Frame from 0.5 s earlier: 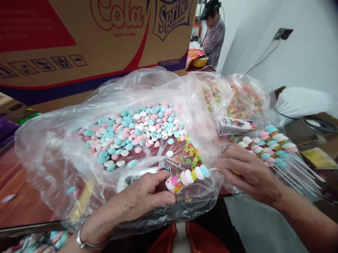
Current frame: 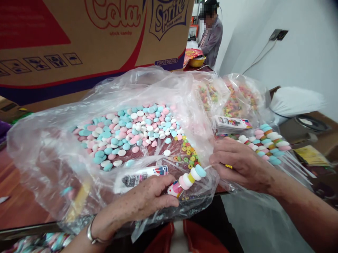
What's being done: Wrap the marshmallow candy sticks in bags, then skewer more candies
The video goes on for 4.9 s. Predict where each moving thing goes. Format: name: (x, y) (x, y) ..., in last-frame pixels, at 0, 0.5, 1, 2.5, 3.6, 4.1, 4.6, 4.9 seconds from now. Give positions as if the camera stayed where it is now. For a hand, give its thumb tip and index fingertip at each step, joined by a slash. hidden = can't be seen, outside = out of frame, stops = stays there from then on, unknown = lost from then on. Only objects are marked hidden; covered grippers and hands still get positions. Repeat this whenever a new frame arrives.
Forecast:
marshmallow skewer with blue end: (186, 181) (185, 185) (180, 189) (178, 192) (167, 194) (169, 196) stops
printed clear candy bag: (171, 191) (172, 199) (168, 195) (168, 197) (151, 207) (155, 209) (160, 204) (164, 203)
left hand: (181, 202)/(175, 197) (181, 223)/(180, 209) (187, 209)/(181, 196) (186, 215)/(176, 197) (162, 188)/(164, 188) (157, 234)/(160, 222) (168, 220)/(169, 203) (184, 217)/(178, 200)
right hand: (216, 163)/(216, 170) (213, 162)/(214, 167) (204, 171)/(209, 182) (204, 178)/(211, 186) (197, 176)/(200, 185) (199, 181)/(196, 181) (198, 182)/(202, 188) (194, 183)/(201, 193)

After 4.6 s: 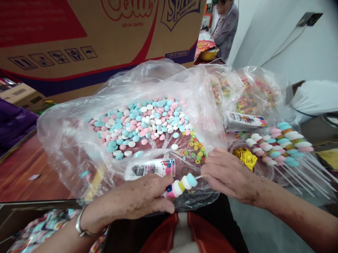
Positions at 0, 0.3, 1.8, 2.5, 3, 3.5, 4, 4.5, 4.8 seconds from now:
marshmallow skewer with blue end: (177, 188) (176, 188) (177, 183) (176, 186) (176, 186) (176, 186) (177, 187) (170, 150) (163, 151)
printed clear candy bag: (167, 193) (170, 192) (169, 187) (166, 189) (166, 191) (168, 189) (172, 189) (160, 145) (152, 141)
left hand: (174, 208)/(175, 193) (190, 207)/(184, 191) (185, 210)/(180, 184) (183, 210)/(183, 197) (179, 217)/(180, 202) (185, 213)/(181, 198) (187, 212)/(183, 192) (183, 186)/(186, 189) (139, 143)/(147, 136)
right hand: (205, 175)/(209, 182) (201, 176)/(208, 187) (203, 176)/(207, 184) (206, 178)/(208, 183) (207, 178)/(209, 182) (202, 178)/(209, 186) (198, 186)/(202, 193) (196, 164)/(198, 175) (187, 170)/(190, 180)

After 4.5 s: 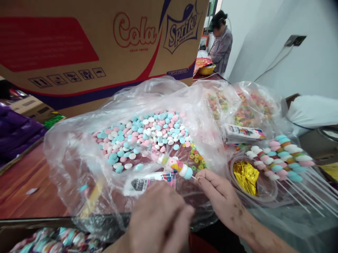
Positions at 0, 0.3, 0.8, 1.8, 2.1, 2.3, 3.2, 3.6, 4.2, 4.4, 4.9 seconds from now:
marshmallow skewer with blue end: (171, 164) (164, 166) (161, 167) (164, 173) (165, 172) (165, 174) (163, 174) (163, 171) stops
printed clear candy bag: (161, 159) (153, 156) (155, 156) (159, 171) (159, 170) (161, 172) (159, 170) (159, 167) stops
left hand: (184, 204)/(188, 207) (142, 159)/(149, 151) (167, 158)/(171, 161) (153, 148)/(154, 154) (152, 148)/(152, 154) (154, 150)/(155, 154) (157, 146)/(159, 152) (162, 145)/(161, 151) (159, 147)/(159, 153) (156, 147)/(159, 153) (159, 148)/(163, 151)
right hand: (197, 179)/(199, 191) (188, 185)/(191, 197) (176, 187)/(179, 197) (186, 186)/(180, 188) (189, 184)/(184, 187) (186, 186)/(181, 189) (176, 190)/(180, 199) (180, 186)/(182, 197) (183, 190)/(179, 195) (183, 192)/(179, 199) (183, 188)/(181, 197)

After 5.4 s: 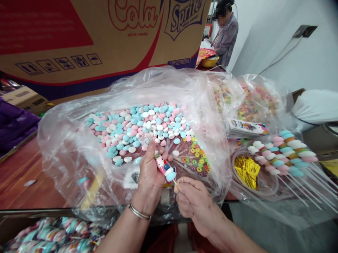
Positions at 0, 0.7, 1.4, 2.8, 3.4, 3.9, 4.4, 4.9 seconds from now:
marshmallow skewer with blue end: (163, 165) (164, 163) (162, 157) hidden (166, 190) (169, 185) (172, 181) (175, 177)
printed clear candy bag: (159, 159) (161, 158) (160, 154) hidden (166, 190) (169, 186) (171, 183) (173, 180)
left hand: (155, 141)/(159, 146) (163, 142)/(165, 148) (172, 148)/(174, 158) (181, 181)/(190, 172) (180, 208)/(186, 204) unknown
right hand: (175, 185)/(179, 194) (181, 180)/(179, 190) (182, 181)/(181, 191) (180, 169)/(178, 172) (177, 192)/(178, 195) (196, 192)/(196, 196) (240, 155)/(237, 163) (246, 166)/(244, 172)

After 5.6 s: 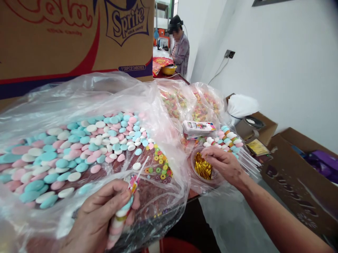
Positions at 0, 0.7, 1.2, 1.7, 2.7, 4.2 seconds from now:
marshmallow skewer with blue end: (124, 208) (144, 217) (139, 212) (140, 215) (131, 238) (118, 193)
printed clear candy bag: (121, 213) (143, 225) (139, 220) (140, 222) (128, 243) (119, 190)
gold twist tie: (203, 155) (152, 186) (148, 184) (148, 185) hidden (122, 201)
left hand: (135, 191)/(132, 204) (151, 190)/(156, 195) (143, 187)/(144, 197) (146, 188)/(145, 195) (155, 223)/(157, 225) (100, 194)/(123, 215)
right hand: (207, 156)/(204, 159) (155, 186)/(154, 187) (156, 186)/(152, 192) (150, 186)/(149, 186) (154, 219)/(150, 218) (134, 202)/(129, 211)

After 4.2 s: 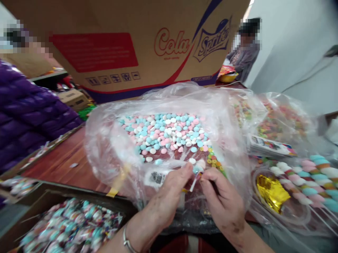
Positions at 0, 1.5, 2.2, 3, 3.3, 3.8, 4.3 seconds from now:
printed clear candy bag: (162, 178) (162, 178) (175, 180) (183, 179) (186, 180) (199, 178) hidden
left hand: (190, 163)/(199, 185) (134, 200)/(128, 192) (173, 173)/(172, 180) (199, 184)/(195, 187) (203, 183)/(194, 193) (196, 181)/(197, 183) unknown
right hand: (205, 181)/(201, 186) (197, 184)/(197, 191) (199, 190)/(196, 195) (208, 180)/(207, 186) (209, 180)/(211, 188) (249, 177)/(246, 180) (335, 205)/(327, 208)

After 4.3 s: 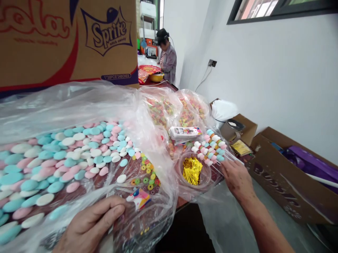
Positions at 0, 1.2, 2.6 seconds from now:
printed clear candy bag: hidden (108, 232) outside
marshmallow skewer with pink end: (206, 154) (158, 206) (130, 252)
right hand: (221, 164)/(220, 167) (192, 192)/(184, 190) (159, 213)/(162, 217)

